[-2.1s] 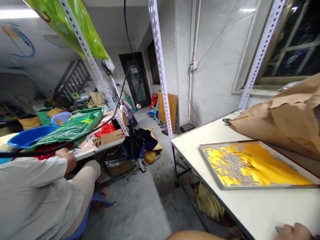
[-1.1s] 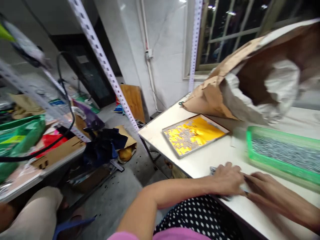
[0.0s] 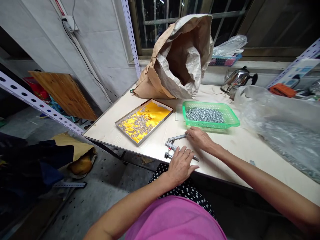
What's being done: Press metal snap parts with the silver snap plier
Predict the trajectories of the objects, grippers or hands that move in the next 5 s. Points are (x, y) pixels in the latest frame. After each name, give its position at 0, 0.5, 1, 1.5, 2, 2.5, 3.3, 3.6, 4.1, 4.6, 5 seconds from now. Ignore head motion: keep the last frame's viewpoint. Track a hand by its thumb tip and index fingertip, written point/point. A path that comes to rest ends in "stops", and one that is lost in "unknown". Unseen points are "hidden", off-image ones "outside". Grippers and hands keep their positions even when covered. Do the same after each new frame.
silver snap plier: (173, 147) (173, 150) (173, 147) (173, 147) (173, 148) (172, 148) (175, 138) (176, 146) (177, 147) stops
left hand: (198, 166)/(194, 153) (197, 169)/(192, 158) (200, 168)/(194, 152) (200, 166)/(195, 152) (200, 167)/(194, 152) (198, 166)/(194, 152) (173, 141)/(173, 144) (170, 145)/(166, 149) (173, 149)/(166, 154) (174, 152)/(166, 156) (175, 153)/(167, 156)
right hand: (187, 135)/(184, 135) (166, 152)/(169, 152) (202, 105)/(200, 104) (162, 118)/(161, 118) (152, 124)/(153, 125) (153, 120)/(151, 121) (172, 142)/(167, 139) (184, 149)/(178, 145) (187, 152)/(184, 152) (187, 152)/(185, 153) (187, 151)/(186, 153)

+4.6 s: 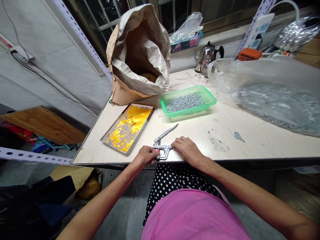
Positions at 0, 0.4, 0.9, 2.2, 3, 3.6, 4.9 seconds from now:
right hand: (175, 147)/(174, 149) (175, 147)/(175, 149) (175, 147)/(175, 149) (172, 138)/(169, 136) (173, 130)/(172, 132) (174, 130)/(172, 131) (173, 154)/(170, 134)

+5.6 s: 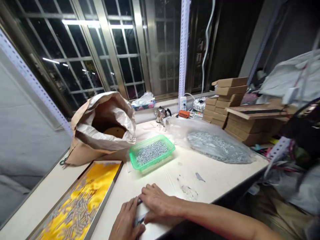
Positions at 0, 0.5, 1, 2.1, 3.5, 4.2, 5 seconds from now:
silver snap plier: (141, 212) (142, 197) (144, 206) (134, 210) (137, 214) stops
right hand: (142, 224)/(142, 202) (149, 203)/(149, 196) (149, 210)/(150, 198) (115, 237)/outside (153, 207)/(149, 209) stops

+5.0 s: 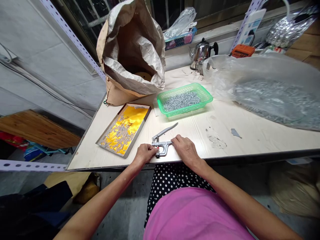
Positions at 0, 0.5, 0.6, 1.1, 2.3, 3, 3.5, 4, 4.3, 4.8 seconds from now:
silver snap plier: (163, 143) (164, 146) (165, 147) (165, 147) (166, 147) (173, 141) (173, 143) (161, 144) (159, 149) (162, 145)
left hand: (159, 148)/(154, 155) (164, 154)/(157, 159) (164, 154)/(158, 159) (166, 154)/(158, 159) (165, 153)/(159, 158) (175, 150)/(173, 137) (173, 146)/(170, 140) (190, 159)/(184, 146) (193, 163)/(184, 147) (194, 165)/(186, 145)
right hand: (175, 142)/(174, 144) (178, 145)/(176, 148) (179, 147)/(177, 149) (171, 131)/(171, 132) (177, 149)/(177, 137) (181, 149)/(177, 136) (177, 143)/(177, 140) (176, 126)/(176, 127) (158, 148)/(158, 148) (149, 115)/(147, 118)

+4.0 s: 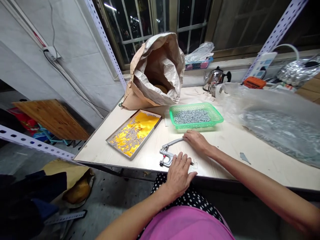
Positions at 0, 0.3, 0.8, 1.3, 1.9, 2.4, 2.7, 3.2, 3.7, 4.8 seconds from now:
left hand: (197, 174)/(192, 160) (200, 179)/(192, 161) (201, 181)/(194, 159) (141, 134)/(142, 136) (139, 132)/(138, 134) (143, 132)/(144, 134) (161, 149)/(161, 151) (167, 153)/(164, 157) (167, 159)/(164, 161) (166, 163)/(163, 166)
right hand: (186, 139)/(185, 140) (166, 157)/(165, 157) (165, 123)/(163, 125) (177, 147)/(175, 145) (175, 161)/(174, 152) (178, 157)/(176, 150) (180, 156)/(176, 150) (180, 156)/(177, 149) (180, 159)/(178, 147) (184, 162)/(178, 143)

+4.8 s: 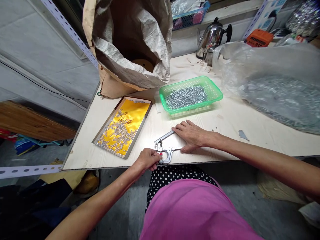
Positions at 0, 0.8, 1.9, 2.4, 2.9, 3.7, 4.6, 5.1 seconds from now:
silver snap plier: (166, 148) (175, 144) hidden hidden (169, 145) (165, 140) (166, 140) (158, 142)
left hand: (162, 156)/(160, 161) (180, 152)/(174, 138) unknown

